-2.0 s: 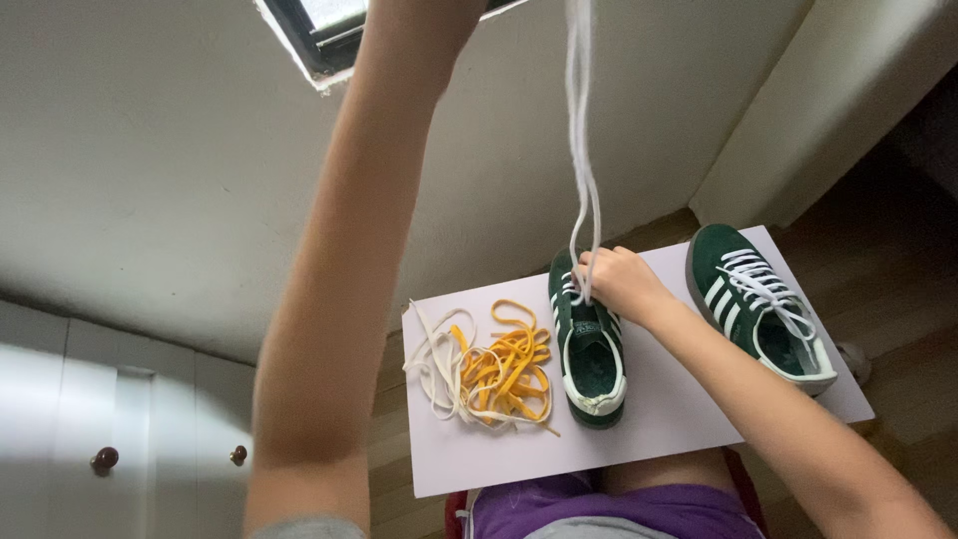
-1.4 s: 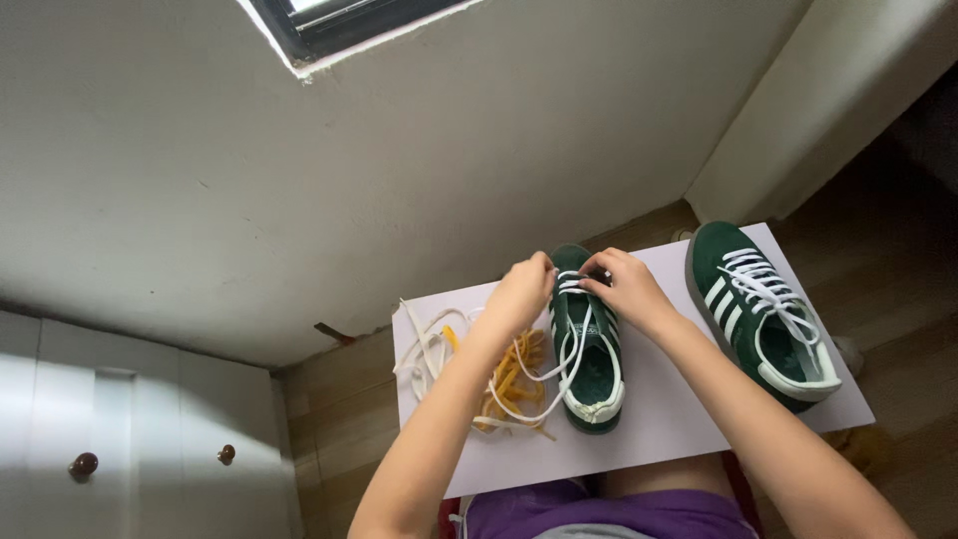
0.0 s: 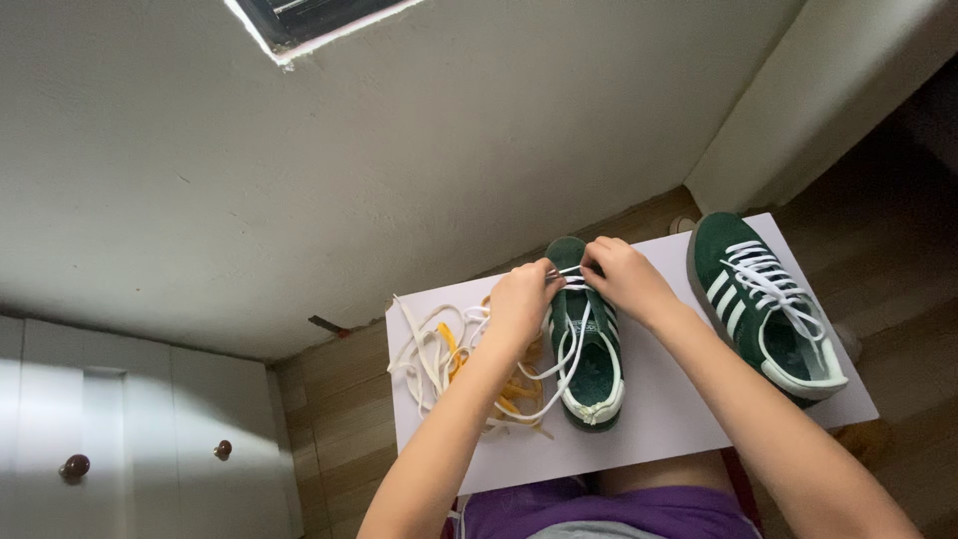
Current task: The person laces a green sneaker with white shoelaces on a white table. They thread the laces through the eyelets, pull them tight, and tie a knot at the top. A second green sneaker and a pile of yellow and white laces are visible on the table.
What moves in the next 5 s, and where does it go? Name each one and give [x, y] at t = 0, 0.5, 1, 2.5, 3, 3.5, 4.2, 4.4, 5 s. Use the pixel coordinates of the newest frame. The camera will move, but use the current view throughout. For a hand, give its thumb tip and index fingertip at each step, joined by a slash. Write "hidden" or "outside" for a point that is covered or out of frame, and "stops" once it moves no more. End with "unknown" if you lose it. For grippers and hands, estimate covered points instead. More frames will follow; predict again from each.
right hand: [584, 271]/[590, 264] [586, 276]/[583, 265] [585, 276]/[584, 270] [578, 276]/[583, 273] [582, 278]/[582, 269] [580, 279]/[582, 275] [576, 279]/[579, 274] [569, 294]/[573, 267] [571, 296]/[575, 270]

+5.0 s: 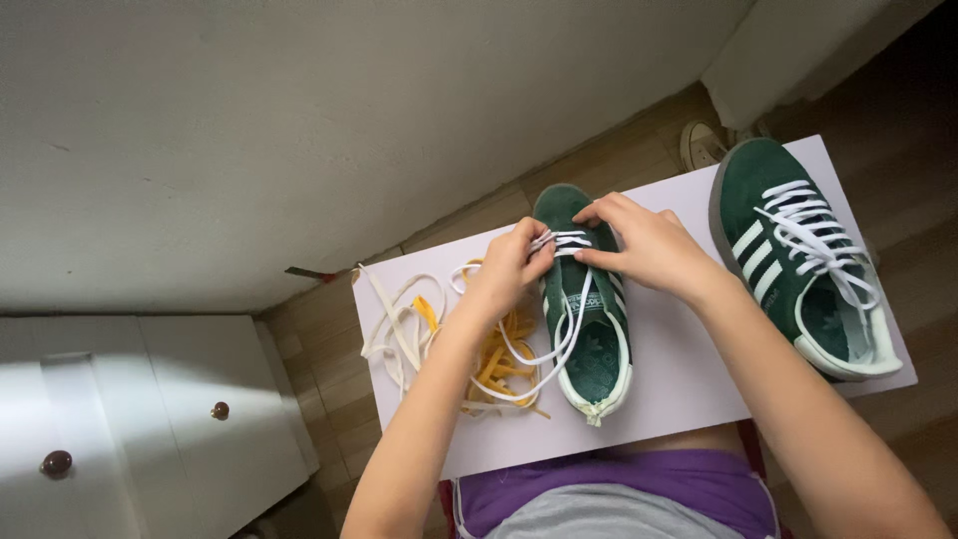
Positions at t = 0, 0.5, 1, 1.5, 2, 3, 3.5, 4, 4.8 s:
right hand: [579, 260]/[583, 223] [567, 236]/[574, 233] [564, 238]/[576, 228] [565, 235]/[575, 230] [574, 249]/[585, 218] [591, 263]/[611, 252] [591, 257]/[611, 249] [581, 250]/[584, 241] [581, 247]/[587, 244]

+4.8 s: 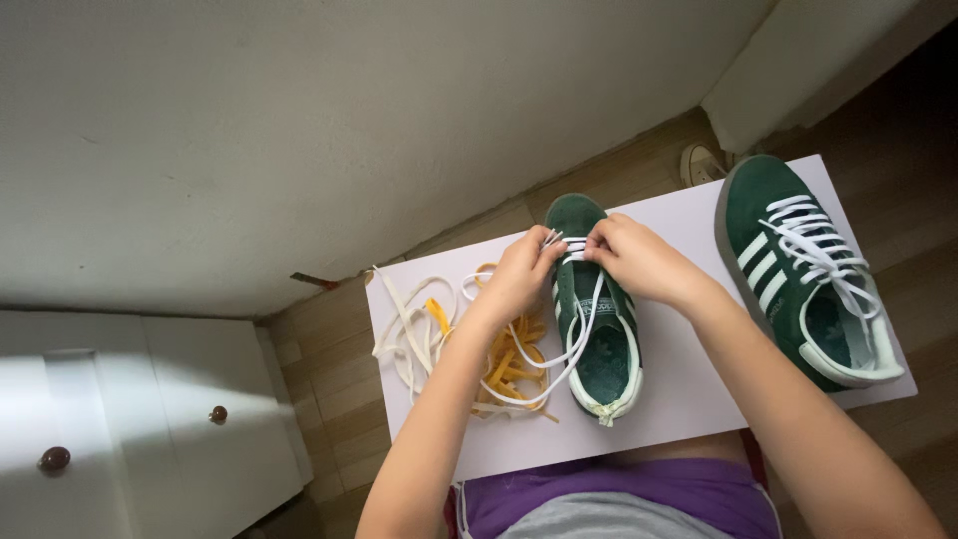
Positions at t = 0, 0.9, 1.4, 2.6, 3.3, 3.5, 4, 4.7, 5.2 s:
white shoelace: [587, 290] [587, 294] [585, 269] [577, 291] [579, 289] [579, 290] [583, 289] [593, 301] [658, 171]
left hand: [563, 246]/[555, 246] [581, 279]/[566, 267] [599, 282]/[583, 274] [569, 270]/[568, 274] [572, 260]/[566, 262] [572, 254]/[558, 229] [581, 263]/[567, 236] [578, 99]/[568, 120] unknown
right hand: [588, 254]/[594, 251] [601, 275]/[619, 254] [602, 280]/[601, 248] [610, 274]/[609, 256] [615, 254]/[612, 241] [605, 256]/[610, 236] [602, 268]/[602, 235] [634, 247]/[616, 230] [587, 309]/[573, 290]

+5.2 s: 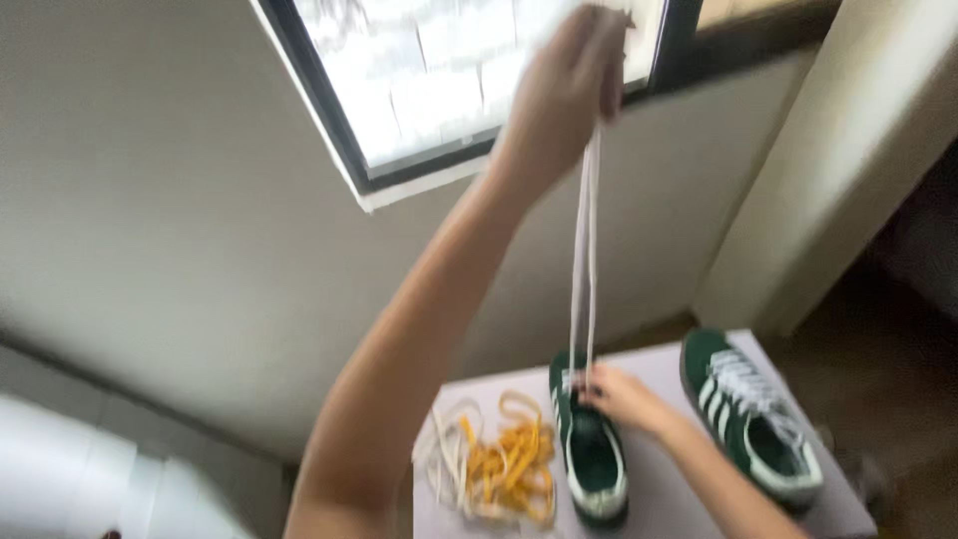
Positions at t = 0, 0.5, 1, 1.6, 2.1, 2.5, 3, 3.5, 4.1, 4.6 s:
white shoelace: [585, 269] [591, 259] [603, 260] [607, 219] [601, 213] [602, 217] [613, 216] [651, 204] [652, 370] [635, 369]
left hand: [605, 35]/[616, 57] [615, 70]/[625, 67] [628, 51]/[636, 40] outside outside outside [603, 151]/[616, 134] [576, 317]/[580, 309] [593, 306]/[590, 302] [606, 321]/[602, 316]
right hand: [581, 399]/[570, 383] [572, 369]/[569, 371] [604, 132]/[585, 148] [620, 15]/[617, 35] [603, 32]/[607, 41] [614, 15]/[613, 20] outside/[623, 1] unknown

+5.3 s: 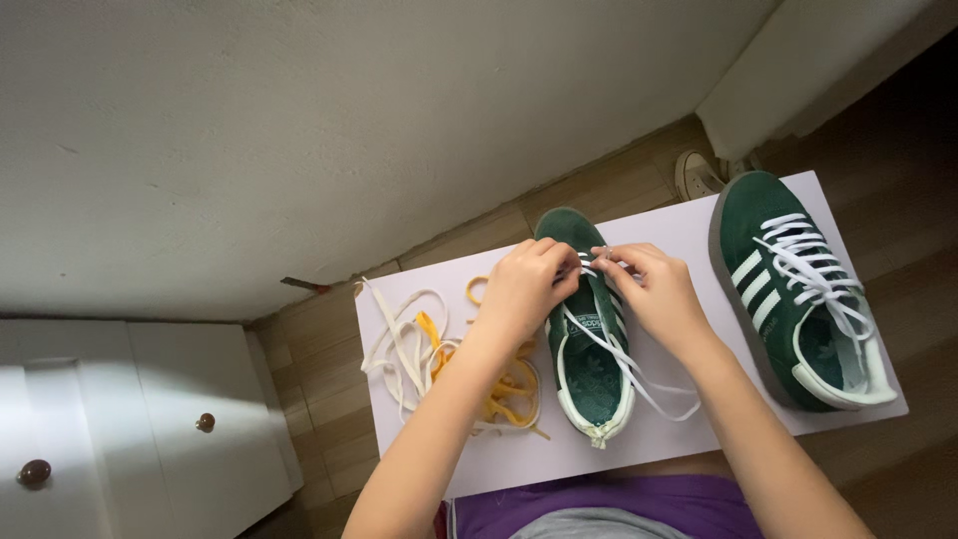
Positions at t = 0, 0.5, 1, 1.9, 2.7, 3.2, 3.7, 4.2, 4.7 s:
left hand: [576, 274]/[568, 268] [556, 280]/[552, 271] [560, 284]/[550, 281] [558, 273]/[551, 269] [560, 274]/[550, 269] [584, 270]/[576, 261] [588, 265]/[585, 253] [570, 274]/[564, 263] [575, 279]/[571, 273]
right hand: [604, 266]/[600, 255] [601, 286]/[603, 277] [602, 287]/[604, 278] stops

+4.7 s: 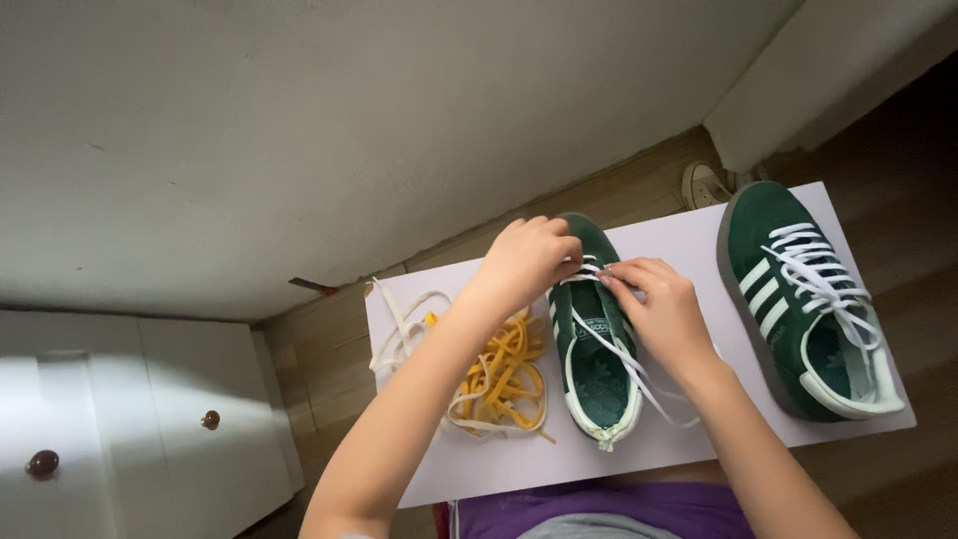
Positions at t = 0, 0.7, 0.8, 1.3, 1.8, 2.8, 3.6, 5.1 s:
left hand: [576, 270]/[571, 263] [563, 260]/[564, 261] [566, 258]/[567, 256] [570, 258]/[569, 248] [571, 259]/[571, 248] [574, 261]/[575, 250] [567, 288]/[555, 280] [559, 294]/[558, 281]
right hand: [609, 282]/[607, 273] [611, 282]/[608, 271] [611, 282]/[607, 271] [609, 282]/[607, 271] [609, 282]/[607, 273] [611, 282]/[608, 271] [609, 283]/[608, 271] [627, 249]/[624, 238]

